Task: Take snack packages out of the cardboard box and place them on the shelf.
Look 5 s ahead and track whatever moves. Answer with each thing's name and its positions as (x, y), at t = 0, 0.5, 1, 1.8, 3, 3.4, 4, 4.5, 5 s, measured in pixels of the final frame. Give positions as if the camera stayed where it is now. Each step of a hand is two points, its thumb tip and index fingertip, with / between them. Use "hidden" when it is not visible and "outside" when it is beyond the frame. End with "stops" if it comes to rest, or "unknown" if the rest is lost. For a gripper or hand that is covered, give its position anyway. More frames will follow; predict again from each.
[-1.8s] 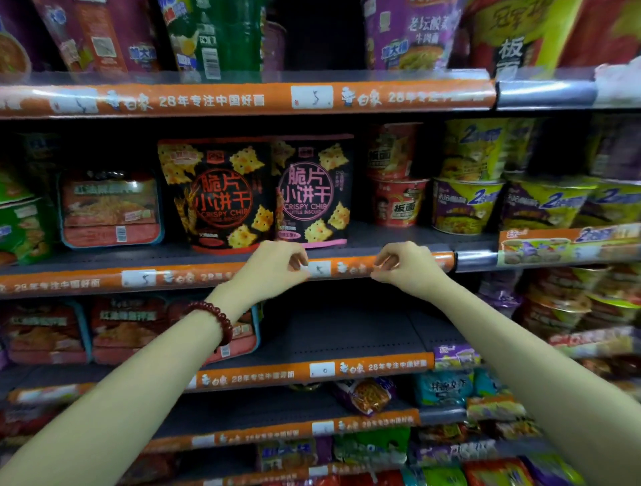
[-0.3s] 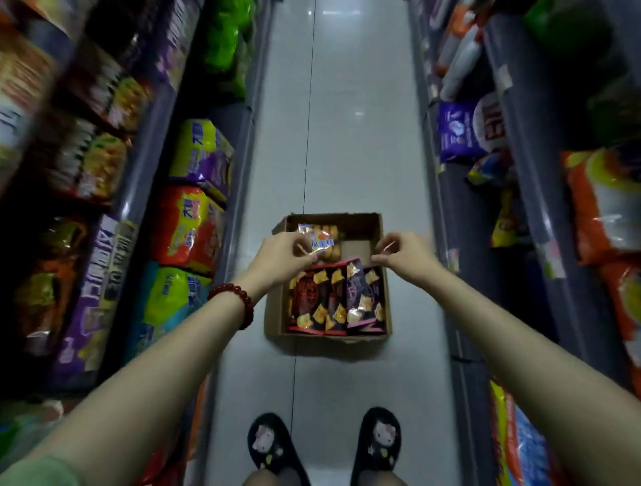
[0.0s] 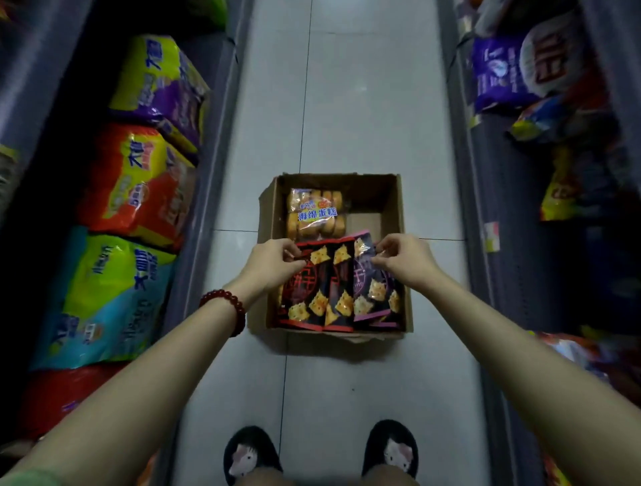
black and red biscuit bag: (303, 288) (303, 288) (307, 289) (308, 299) (313, 302) (321, 303) (311, 278) (70, 60) hidden
black and pink biscuit bag: (372, 281) (372, 281) (371, 281) (370, 290) (376, 291) (379, 294) (385, 268) (415, 180) hidden
left hand: (307, 260)/(301, 254) (303, 245)/(294, 235) (304, 253)/(294, 245) (318, 259)/(298, 251) (325, 270)/(310, 277) (322, 271)/(315, 277) (305, 240)/(291, 234) (211, 139)/(185, 148) unknown
right hand: (368, 260)/(375, 254) (360, 237)/(372, 220) (361, 239)/(369, 218) (374, 252)/(371, 243) (390, 253)/(386, 243) (385, 259)/(382, 251) (399, 241)/(395, 235) (455, 120)/(446, 116) unknown

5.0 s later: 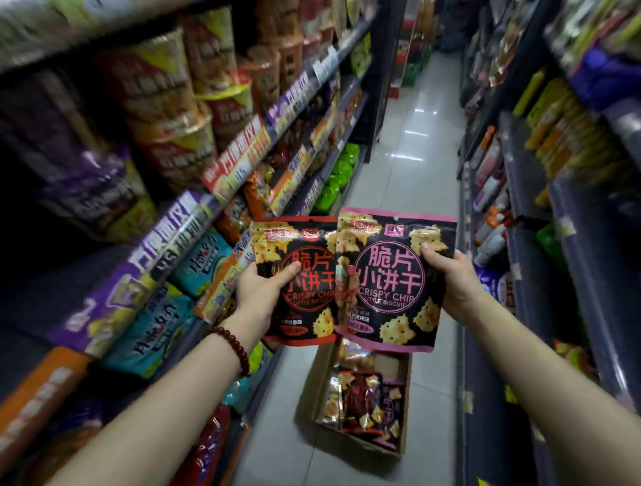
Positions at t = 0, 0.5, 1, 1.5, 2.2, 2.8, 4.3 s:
black and red biscuit bag: (301, 281) (141, 270) hidden hidden hidden hidden hidden
black and pink biscuit bag: (393, 280) (314, 214) hidden hidden hidden hidden hidden
left hand: (302, 262)/(285, 258) (82, 250)/(47, 255) unknown
right hand: (415, 246)/(408, 245) (336, 134)/(322, 134) unknown

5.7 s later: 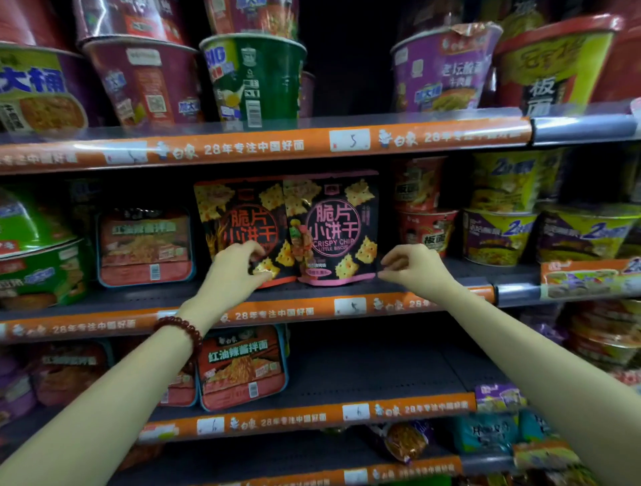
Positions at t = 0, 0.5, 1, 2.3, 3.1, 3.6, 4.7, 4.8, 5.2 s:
left hand: (273, 269)/(264, 251) (491, 356)/(484, 344) outside outside outside outside outside outside outside
right hand: (377, 273)/(382, 265) (553, 372)/(556, 366) outside outside outside outside outside outside outside

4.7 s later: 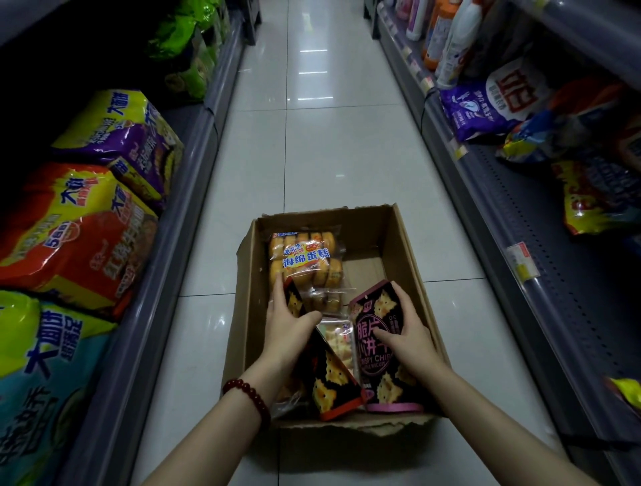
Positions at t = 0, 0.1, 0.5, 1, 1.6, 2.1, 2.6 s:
black and pink biscuit bag: (386, 348) (386, 348) (391, 317) (408, 61) hidden hidden hidden
left hand: (324, 311)/(285, 266) (322, 313)/(284, 275) (301, 287)/(288, 264) (213, 89)/(236, 38) unknown
right hand: (375, 331)/(388, 282) (378, 336)/(391, 290) (392, 305)/(398, 274) (422, 47)/(418, 14) unknown

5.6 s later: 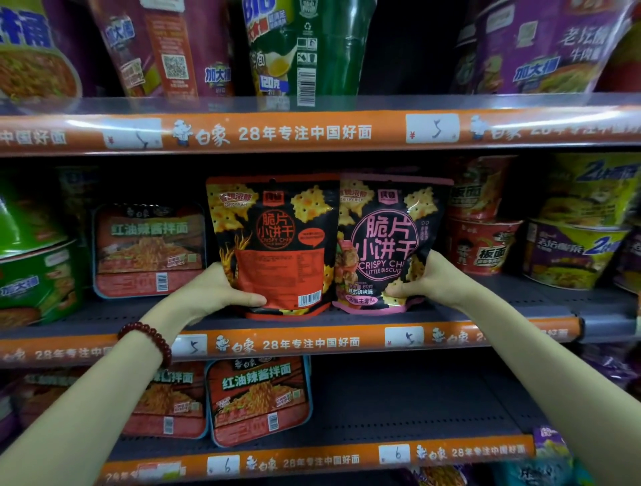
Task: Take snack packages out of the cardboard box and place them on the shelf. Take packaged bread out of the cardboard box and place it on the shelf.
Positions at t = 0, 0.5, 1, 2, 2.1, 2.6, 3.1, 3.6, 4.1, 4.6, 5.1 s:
black and red biscuit bag: hidden hidden (273, 249) (297, 254) stops

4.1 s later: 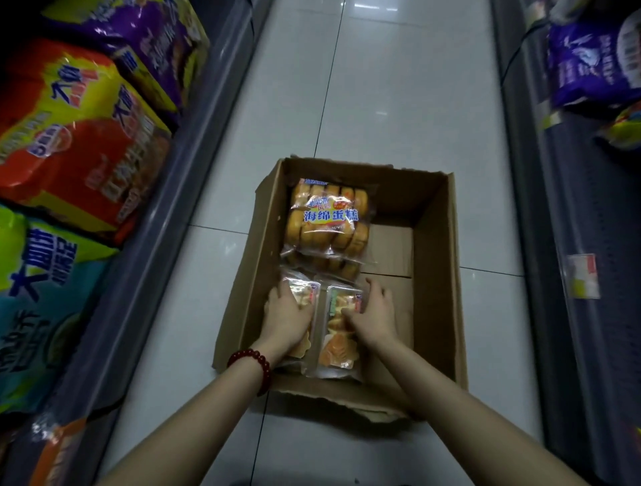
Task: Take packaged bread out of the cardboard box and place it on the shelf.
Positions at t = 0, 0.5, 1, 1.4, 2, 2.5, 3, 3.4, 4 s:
small clear bread packet: (299, 319) (309, 327) (316, 327) (322, 324) hidden hidden hidden hidden hidden
small clear bread packet: (340, 329) (354, 330) (356, 331) (373, 329) hidden hidden hidden hidden hidden
left hand: (313, 301)/(289, 278) (309, 314)/(290, 306) (317, 327)/(300, 308) (319, 324)/(305, 300) unknown
right hand: (344, 310)/(362, 281) (349, 317)/(378, 294) (355, 318)/(367, 305) (375, 315)/(385, 299) unknown

